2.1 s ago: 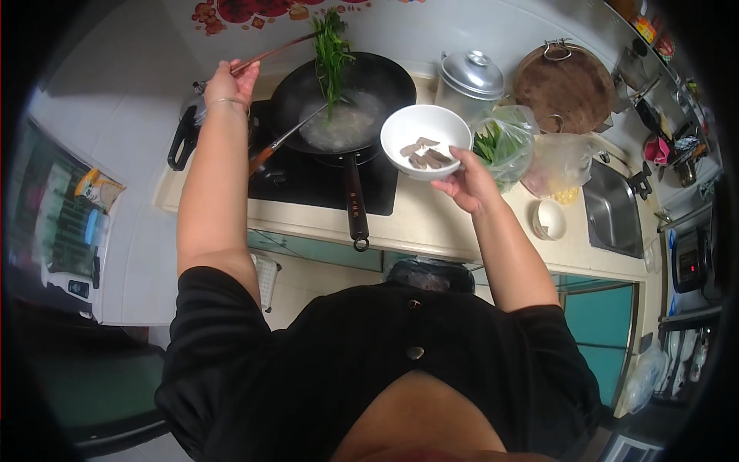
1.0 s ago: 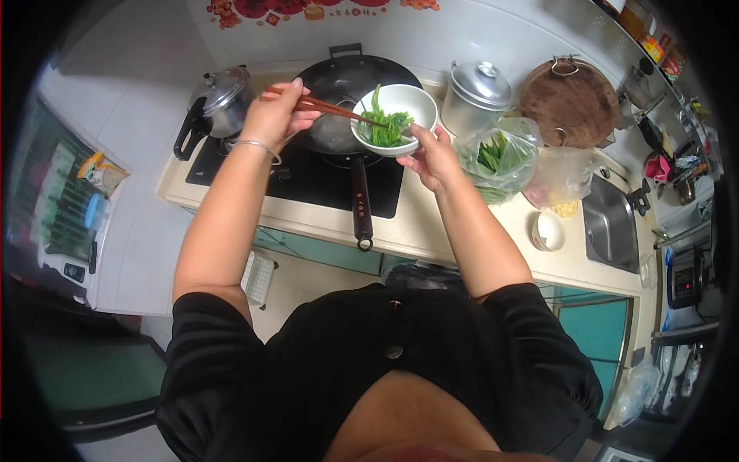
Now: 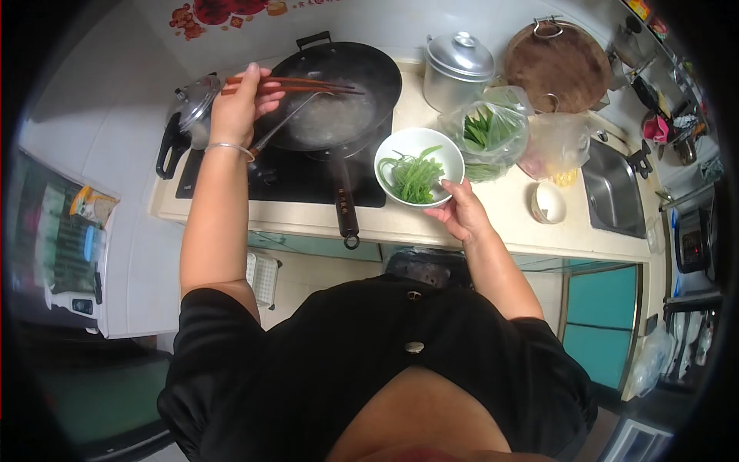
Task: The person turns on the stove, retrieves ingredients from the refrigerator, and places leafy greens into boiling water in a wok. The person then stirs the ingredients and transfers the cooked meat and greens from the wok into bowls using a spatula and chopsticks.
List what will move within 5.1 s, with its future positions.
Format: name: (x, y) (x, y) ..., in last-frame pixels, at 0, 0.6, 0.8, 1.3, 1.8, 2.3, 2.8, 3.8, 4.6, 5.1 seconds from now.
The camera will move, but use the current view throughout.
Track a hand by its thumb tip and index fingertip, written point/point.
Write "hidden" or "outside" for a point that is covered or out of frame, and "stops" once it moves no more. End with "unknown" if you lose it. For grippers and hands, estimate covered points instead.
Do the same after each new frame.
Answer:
brown wooden chopsticks: (296, 84) (432, 189) (480, 218) (489, 198) (501, 215) (486, 213) (464, 208) (638, 219) (665, 265) (678, 291)
bunch of cooked leafy greens: (413, 176) (470, 203) (497, 211) (518, 226) (526, 226) (493, 217) (481, 218) (481, 218) hidden hidden
plain white bowl: (419, 167) (461, 195) (478, 203) (510, 219) (507, 216) (499, 214) (488, 214) (488, 214) hidden hidden
left hand: (254, 66)/(269, 73) (422, 187)/(424, 185) (472, 213)/(473, 211) (469, 174)/(471, 183) (496, 205)/(491, 205) (475, 211)/(472, 208) (426, 197)/(432, 200) (635, 220)/(629, 214) (672, 261)/(666, 257) (683, 288)/(679, 285)
right hand: (446, 182)/(445, 165) (480, 215)/(489, 198) (496, 224)/(505, 207) (524, 238)/(529, 224) (521, 234)/(526, 221) (515, 229)/(515, 219) (516, 236)/(513, 237) (647, 364)/(641, 367) unknown

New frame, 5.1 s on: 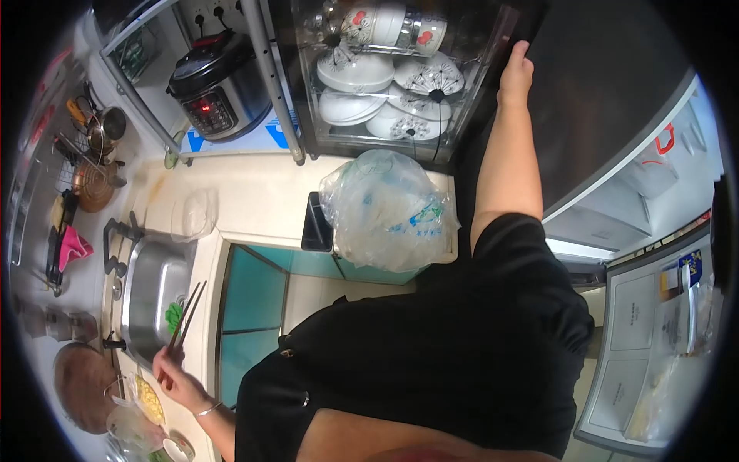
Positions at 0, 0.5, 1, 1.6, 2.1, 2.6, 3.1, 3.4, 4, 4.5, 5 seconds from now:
brown wooden chopsticks: (182, 327) (254, 211) outside outside outside outside hidden hidden hidden (311, 109) (192, 453)
small bowl with cherry print: (427, 35) (427, 35) (427, 35) (427, 35) (428, 29) (455, 33) (499, 56) (538, 94) (495, 162) (452, 222) (266, 281)
black-framed glass cabinet door: (398, 75) (412, 59) (465, 35) (460, 20) (469, 5) (479, 12) (494, 46) (506, 56) (330, 233) (257, 317) (257, 317)
left hand: (161, 357)/(167, 349) (305, 206)/(303, 196) outside outside outside outside outside outside unknown
right hand: (518, 41)/(521, 54) (508, 60)/(497, 59) (500, 69)/(480, 53) (479, 27)/(453, 22) (449, 27)/(438, 29) (482, 22)/(469, 23) (526, 72)/(518, 74) (547, 102)/(537, 104) unknown

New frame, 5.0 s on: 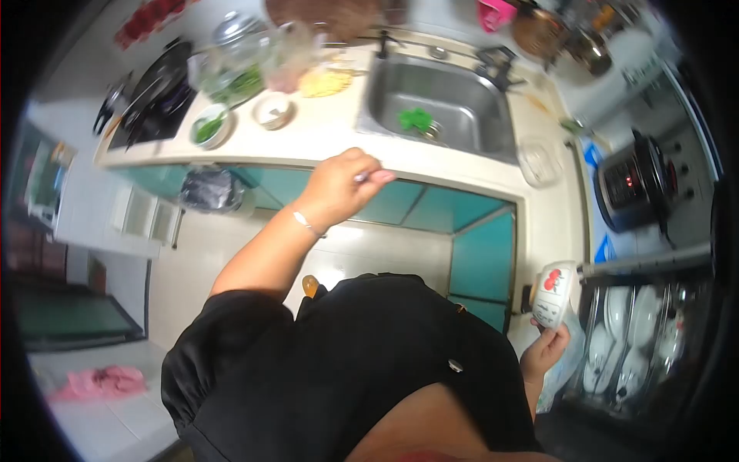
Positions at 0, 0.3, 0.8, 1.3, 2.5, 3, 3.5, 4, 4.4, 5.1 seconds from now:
brown wooden chopsticks: (363, 178) (166, 195) (103, 176) (70, 137) (93, 87) (71, 119) (85, 126) (91, 122) stops
small bowl with cherry print: (553, 295) (353, 186) (187, 134) (155, 130) (175, 127) stops
metal spatula with wooden handle: (141, 97) (141, 97) (141, 97) (141, 97) (141, 97) (140, 99) (155, 67) (174, 54) (189, 75) (175, 85)
left hand: (390, 181)/(381, 180) (147, 193)/(158, 192) (80, 198)/(90, 189) (65, 146)/(67, 143) (85, 89)/(90, 84) (61, 135)/(65, 130) (75, 137)/(79, 133) (81, 132)/(85, 128) stops
right hand: (555, 333)/(557, 325) (380, 218)/(380, 216) (185, 147)/(184, 143) (149, 139)/(151, 137) (113, 135)/(114, 128) (100, 133)/(101, 128) (105, 80)/(106, 76) (113, 55)/(117, 54) (141, 70)/(146, 70) (133, 83)/(137, 82)

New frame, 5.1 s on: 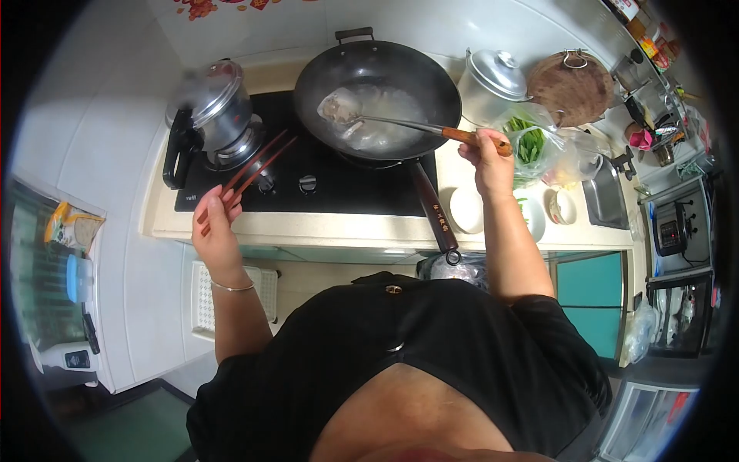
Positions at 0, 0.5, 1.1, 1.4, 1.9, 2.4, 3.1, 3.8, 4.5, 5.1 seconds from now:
brown wooden chopsticks: (248, 174) (324, 138) (344, 135) (337, 133) (324, 127) (419, 171) (489, 216) (560, 209) (567, 221) (566, 172)
metal spatula with wooden handle: (416, 126) (444, 132) (459, 148) (469, 166) (492, 173) (569, 240) (587, 271) (600, 281) (601, 277) (609, 271)
triangular grey meat slice: hidden hidden hidden (388, 113) (386, 96) (465, 148) (462, 215) stops
scoop of small meat pieces: (339, 111) (358, 105) (373, 111) (387, 124) (407, 123) (500, 172) (544, 226) (534, 221) (524, 223) (524, 223)
left hand: (213, 198)/(219, 187) (307, 155)/(308, 143) (321, 143)/(324, 137) (294, 134)/(306, 133) (268, 135)/(286, 133) (367, 157)/(380, 155) (490, 202)/(485, 201) (567, 200)/(561, 197) (573, 214)/(567, 210) (566, 157)/(558, 150)
right hand: (482, 132)/(481, 132) (518, 155)/(517, 153) (533, 184)/(532, 180) (541, 199)/(538, 195) (569, 220)/(566, 215) (632, 302)/(629, 296) (614, 314)/(617, 314) (620, 331)/(625, 329) (626, 322)/(629, 320) (636, 325)/(641, 322)

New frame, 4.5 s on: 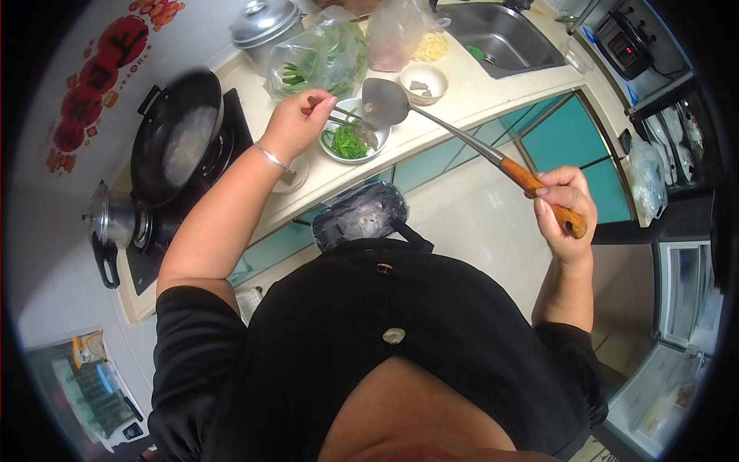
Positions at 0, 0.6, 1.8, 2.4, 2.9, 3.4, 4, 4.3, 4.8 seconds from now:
brown wooden chopsticks: (335, 113) (191, 115) (96, 238) (108, 240) (109, 241) (112, 210) (115, 188) (117, 191) (122, 192)
metal spatula with wooden handle: (471, 142) (450, 130) (161, 123) (165, 145) (166, 147) (161, 144) (174, 142) (184, 138) (204, 126)
scoop of pale meat slices: hidden hidden hidden hidden (179, 144) (182, 135) (192, 131) (198, 124) (209, 119)
left hand: (331, 101)/(330, 100) (155, 125)/(165, 115) (85, 257)/(89, 248) (99, 261)/(103, 253) (100, 260)/(104, 253) (103, 221)/(105, 215) (103, 192)/(108, 185) (103, 198)/(108, 191) (107, 204)/(112, 196)
right hand: (539, 199)/(542, 195) (551, 205)/(555, 196) (145, 77)/(156, 72) (177, 112)/(184, 109) (184, 115)/(188, 113) (180, 108)/(187, 104) (191, 106)/(198, 103) (206, 101)/(214, 97) (242, 82)/(247, 81)

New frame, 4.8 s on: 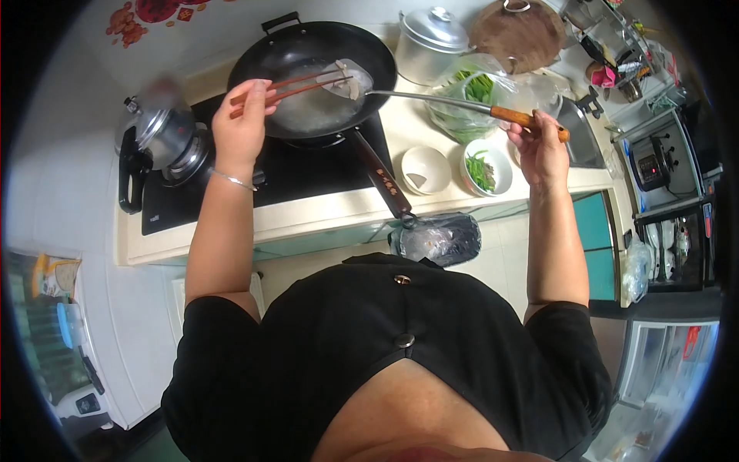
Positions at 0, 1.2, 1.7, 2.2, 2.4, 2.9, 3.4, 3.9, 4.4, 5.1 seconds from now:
brown wooden chopsticks: (291, 88) (349, 115) (281, 111) (228, 121) (215, 118) (192, 131) (185, 140) (188, 135) (203, 136) (309, 99)
metal spatula with wooden handle: (448, 102) (576, 204) (586, 203) (593, 136) (496, 78) (405, 59) (368, 77) (351, 79) (384, 70) (480, 93)
scoop of pale meat slices: (349, 82) (494, 174) (487, 178) stops
scoop of meat strips: hidden hidden hidden hidden hidden hidden hidden (277, 77) (294, 69) (377, 72)
left hand: (257, 86)/(263, 82) (283, 136)/(291, 125) (236, 130)/(242, 122) (204, 130)/(207, 124) (190, 132)/(192, 125) (167, 147)/(171, 139) (159, 159)/(164, 152) (163, 154)/(169, 148) (178, 153)/(184, 145) (263, 114)/(269, 102)
right hand: (541, 116)/(532, 112) (625, 222)/(623, 219) (623, 237)/(626, 236) (680, 191)/(675, 181) (607, 80)/(598, 73) (453, 1)/(448, 11) (428, 54)/(429, 55) (416, 67)/(416, 68) (465, 64)/(463, 65) (567, 106)/(557, 102)

